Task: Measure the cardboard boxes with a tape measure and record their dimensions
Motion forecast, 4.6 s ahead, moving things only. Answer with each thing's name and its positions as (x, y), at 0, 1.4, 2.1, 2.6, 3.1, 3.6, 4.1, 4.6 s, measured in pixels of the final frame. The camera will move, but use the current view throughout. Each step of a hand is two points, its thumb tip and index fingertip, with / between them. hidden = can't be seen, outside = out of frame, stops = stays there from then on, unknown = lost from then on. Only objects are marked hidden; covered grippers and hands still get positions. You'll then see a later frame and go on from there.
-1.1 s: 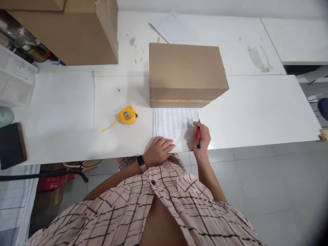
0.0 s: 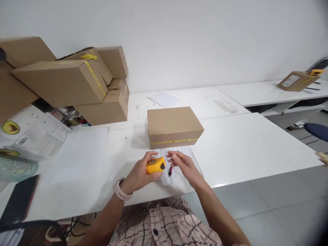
brown cardboard box with yellow tape: (174, 126) (174, 126) (174, 126) (174, 126) (174, 126) (173, 128) (172, 116) (168, 116)
yellow tape measure: (156, 166) (137, 119) (163, 170) (181, 173) (181, 168) (145, 146) (147, 128) (174, 166)
left hand: (160, 174)/(158, 156) (141, 116)/(138, 111) (171, 171)/(170, 151) (190, 169)/(180, 156) (190, 165)/(183, 160) (149, 142)/(145, 138) (158, 127)/(150, 123) (183, 165)/(175, 158)
right hand: (172, 156)/(166, 157) (191, 115)/(191, 119) (189, 98)/(187, 105) (169, 106)/(174, 113) (172, 101)/(173, 108) (201, 115)/(193, 115) (178, 98)/(179, 105) (176, 91)/(176, 100)

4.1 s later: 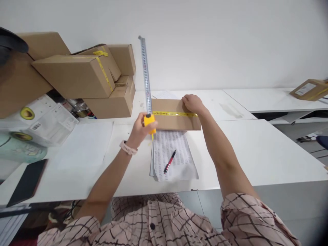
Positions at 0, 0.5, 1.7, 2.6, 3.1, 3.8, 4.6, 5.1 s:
brown cardboard box with yellow tape: (174, 115) (170, 114) (171, 114) (175, 143) (175, 143) (175, 143) (175, 143) (182, 111)
yellow tape measure: (149, 123) (171, 161) (165, 169) (157, 213) (145, 196) (137, 154) stops
red and black pen: (170, 162) (170, 162) (170, 162) (170, 162) (170, 162) (192, 161) (222, 160) hidden
left hand: (159, 123)/(152, 119) (181, 162)/(174, 155) (173, 179)/(168, 160) (161, 224)/(162, 196) (152, 207)/(142, 175) (141, 158)/(140, 146) (142, 155)/(143, 143) (158, 121)/(158, 114)
right hand: (182, 97)/(183, 104) (181, 90)/(180, 99) (177, 94)/(181, 105) (213, 152)/(198, 139) (162, 182)/(161, 190) (175, 170)/(174, 165) (221, 164)/(218, 159) (211, 121)/(201, 120)

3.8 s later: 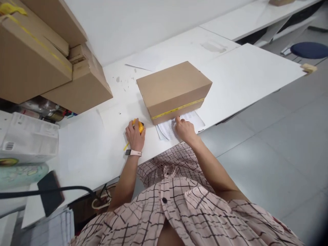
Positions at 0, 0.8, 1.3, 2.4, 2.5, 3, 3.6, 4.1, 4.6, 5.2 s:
brown cardboard box with yellow tape: (174, 92) (174, 92) (163, 54) (163, 80) (161, 83) (161, 76) (163, 83) stops
red and black pen: (190, 109) (215, 96) hidden hidden hidden hidden (195, 87) (198, 105) (207, 117) (219, 123)
left hand: (144, 129)/(137, 119) (142, 121)/(138, 112) (143, 80)/(139, 74) (159, 110)/(141, 96) unknown
right hand: (179, 124)/(176, 121) (218, 96)/(214, 95) (198, 55)/(188, 62) (192, 73)/(181, 77) (193, 72)/(181, 77) (194, 73)/(183, 77) (194, 92)/(191, 88) (194, 114)/(194, 107) (212, 114)/(207, 110) (220, 101)/(204, 116)

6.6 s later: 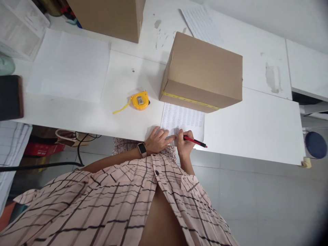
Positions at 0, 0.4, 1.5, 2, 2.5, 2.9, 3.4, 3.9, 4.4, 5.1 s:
red and black pen: (194, 141) (194, 140) (198, 141) (197, 141) (196, 141) (197, 141) (197, 140) (196, 141) (201, 143) (194, 132)
left hand: (172, 147)/(175, 137) (172, 147)/(176, 137) (172, 146)/(176, 136) (172, 146)/(176, 136) (172, 146)/(176, 136) (171, 146)/(176, 136) (171, 146)/(176, 136) (172, 146)/(176, 136) (171, 147)/(175, 136) (144, 110)/(142, 96)
right hand: (182, 130)/(183, 139) (182, 130)/(183, 139) (184, 130)/(185, 138) (184, 131)/(186, 139) (183, 130)/(185, 138) (184, 130)/(185, 138) (184, 131)/(186, 138) (184, 130)/(186, 138) (190, 129)/(191, 137) (204, 131)/(205, 120)

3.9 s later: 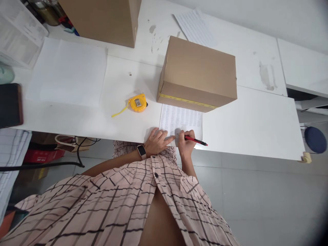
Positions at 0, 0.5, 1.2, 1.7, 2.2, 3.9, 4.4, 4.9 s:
yellow tape measure: (138, 103) (138, 103) (139, 104) (173, 128) (145, 35) (203, 137) (207, 132) (175, 114)
red and black pen: (195, 140) (200, 142) (191, 131) stops
left hand: (171, 147)/(174, 137) (171, 147)/(174, 136) (142, 112)/(140, 99) (175, 136)/(176, 122) (146, 29)/(144, 22) (217, 140)/(207, 127) (220, 131)/(207, 123) (183, 126)/(178, 100)
right hand: (182, 130)/(185, 138) (187, 129)/(189, 136) (202, 130)/(202, 120) (197, 125)/(182, 122) (264, 64)/(265, 70) (214, 27)/(208, 44) (203, 40)/(203, 52) (275, 26)/(247, 42)

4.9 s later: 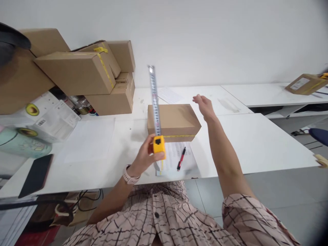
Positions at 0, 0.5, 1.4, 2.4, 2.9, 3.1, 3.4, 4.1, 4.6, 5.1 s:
brown cardboard box with yellow tape: (173, 122) (174, 122) (170, 112) (170, 112) (173, 114) (174, 122) (174, 125) (169, 121) stops
yellow tape measure: (159, 146) (144, 124) (188, 155) (190, 153) (158, 151) (142, 141) (146, 139) (149, 160) (158, 170) (168, 148)
left hand: (165, 153)/(160, 138) (148, 125)/(145, 117) (196, 158)/(187, 149) (199, 159)/(189, 149) (164, 162)/(159, 140) (148, 145)/(142, 133) (153, 144)/(146, 132) (153, 171)/(153, 150) (161, 181)/(161, 158) (169, 156)/(171, 143)
right hand: (197, 94)/(192, 99) (189, 104)/(190, 103) (182, 87)/(182, 103) (178, 92)/(183, 103) (182, 90)/(183, 102) (190, 97)/(189, 103) (201, 108)/(196, 111) (202, 122)/(196, 116) (192, 149)/(188, 156) (177, 150)/(182, 149)

